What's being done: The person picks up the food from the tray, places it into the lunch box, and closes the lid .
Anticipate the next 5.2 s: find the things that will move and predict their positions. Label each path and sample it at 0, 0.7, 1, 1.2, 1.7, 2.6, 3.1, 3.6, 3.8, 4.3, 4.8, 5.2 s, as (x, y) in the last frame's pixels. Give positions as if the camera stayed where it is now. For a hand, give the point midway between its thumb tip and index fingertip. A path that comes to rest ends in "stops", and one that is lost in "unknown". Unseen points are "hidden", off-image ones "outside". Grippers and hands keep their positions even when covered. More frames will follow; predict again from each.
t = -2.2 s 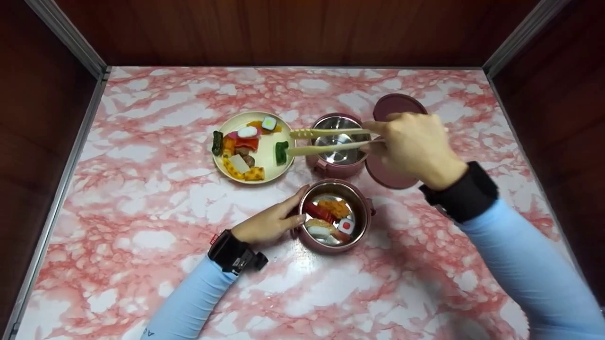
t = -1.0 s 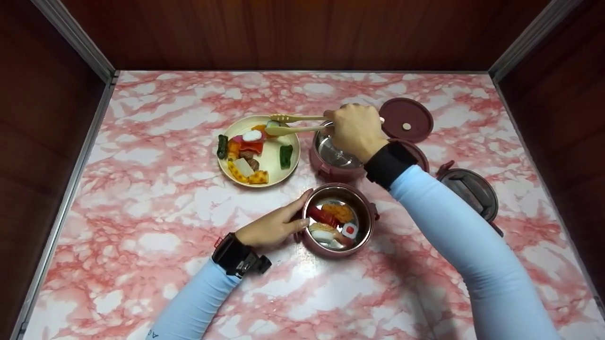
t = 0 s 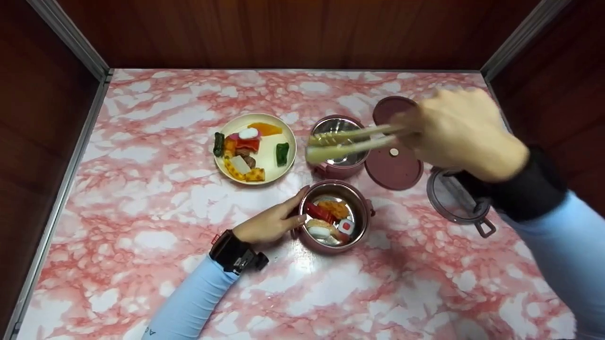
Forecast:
pale yellow-green tongs: (369, 140) (390, 205) (388, 202) (389, 203) (389, 187) (359, 155) (354, 162) (336, 167) (327, 169) (310, 142) (296, 148) (301, 140)
sushi roll with green center: (315, 147) (349, 220) (347, 216) (348, 216) (348, 225) stops
right hand: (402, 135) (427, 195) (423, 193) (425, 195) (421, 182) (394, 160) (381, 166) (364, 170) (355, 168) (334, 140) (319, 146) (324, 144)

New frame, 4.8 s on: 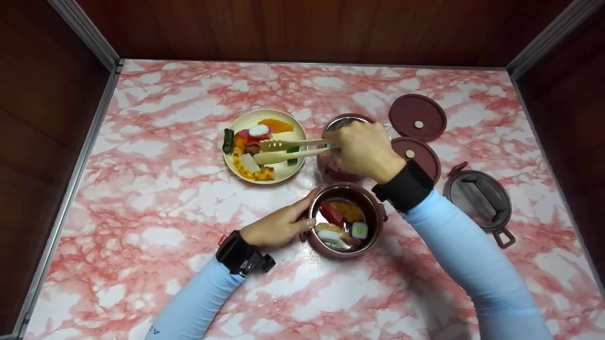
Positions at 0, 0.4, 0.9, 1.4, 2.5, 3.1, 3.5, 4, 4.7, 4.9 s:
pale yellow-green tongs: (307, 148) (313, 141) (309, 146) (324, 143) (329, 150) (400, 193) (395, 215) (401, 203) (378, 143) (360, 137)
brown meatball: (259, 160) (264, 156) (264, 158) (275, 150) (284, 167) (352, 220) (347, 243) stops
right hand: (331, 147) (337, 145) (332, 147) (347, 146) (355, 147) (439, 177) (432, 201) (438, 191) (410, 140) (389, 135)

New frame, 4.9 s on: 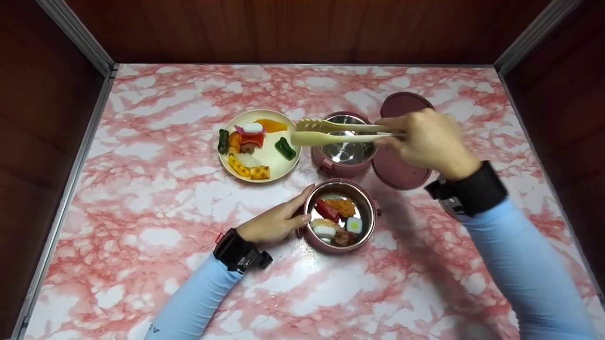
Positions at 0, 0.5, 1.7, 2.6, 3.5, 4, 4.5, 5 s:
pale yellow-green tongs: (352, 133) (301, 134) (305, 135) (393, 189) (388, 200) (387, 199) (387, 180) (372, 171)
brown meatball: (248, 148) (248, 148) (258, 142) (331, 180) (329, 193) stops
right hand: (379, 130) (324, 130) (329, 135) (425, 190) (417, 200) (415, 198) (420, 184) (399, 172)

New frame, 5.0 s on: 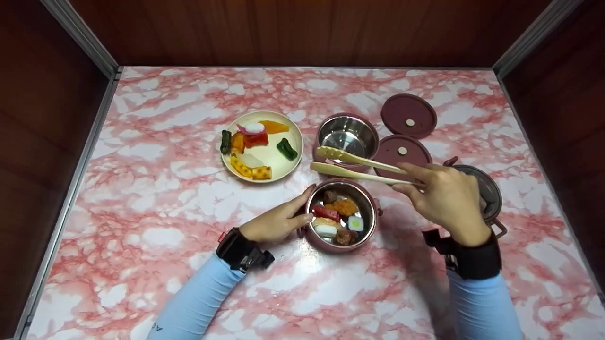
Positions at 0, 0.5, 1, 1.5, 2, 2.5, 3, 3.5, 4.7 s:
pale yellow-green tongs: (373, 171) (338, 146) (327, 143) (327, 143) (368, 165) (394, 221) (391, 221) (398, 218) (378, 153)
green vegetable piece: (287, 149) (287, 149) (286, 151) (285, 151) (316, 160) (339, 220) stops
right hand: (400, 172) (359, 147) (344, 144) (341, 144) (397, 169) (427, 224) (422, 225) (433, 222) (407, 160)

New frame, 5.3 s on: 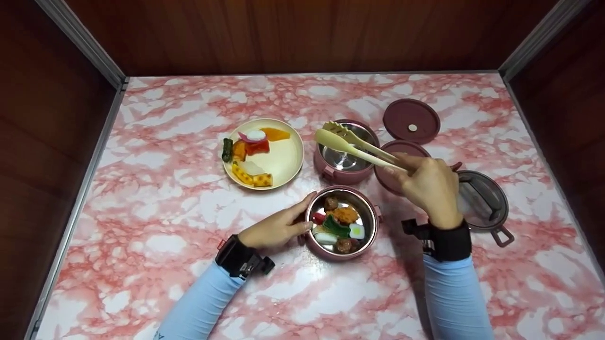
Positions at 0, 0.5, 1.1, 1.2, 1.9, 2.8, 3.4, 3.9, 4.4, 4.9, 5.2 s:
pale yellow-green tongs: (369, 151) (364, 152) (345, 144) (342, 142) (305, 162) (293, 156) (291, 149) (338, 119) (391, 135) stops
white dumpling: (252, 168) (252, 168) (252, 168) (252, 168) (252, 168) (250, 165) (253, 162) (286, 126) (338, 134) (341, 141) (341, 142)
left hand: (319, 204) (319, 202) (293, 182) (268, 168) (227, 166) (232, 165) stops
right hand: (395, 159) (387, 158) (369, 146) (366, 145) (326, 164) (314, 156) (315, 145) (366, 118) (419, 132) (413, 141) (413, 134)

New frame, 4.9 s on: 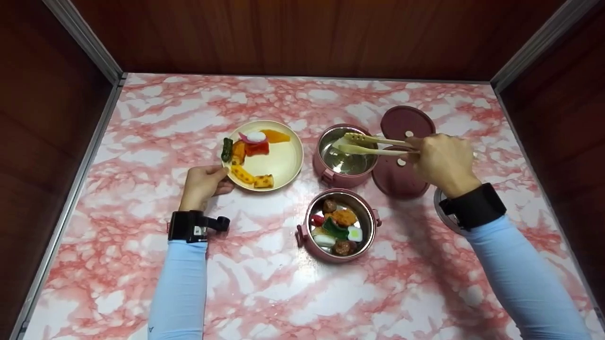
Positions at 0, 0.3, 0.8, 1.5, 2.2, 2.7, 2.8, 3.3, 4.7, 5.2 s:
pale yellow-green tongs: (388, 146) (389, 142) (344, 153) (305, 171) (329, 152) (396, 144) (395, 149) (380, 160) (374, 154) (339, 150)
yellow brown-spotted food block: (264, 181) (264, 181) (264, 181) (264, 179) (280, 150) (351, 127) (352, 130) (339, 148) (337, 153) (337, 153)
right hand: (411, 147) (412, 140) (370, 152) (325, 166) (352, 150) (421, 149) (422, 155) (404, 164) (398, 157) (366, 149)

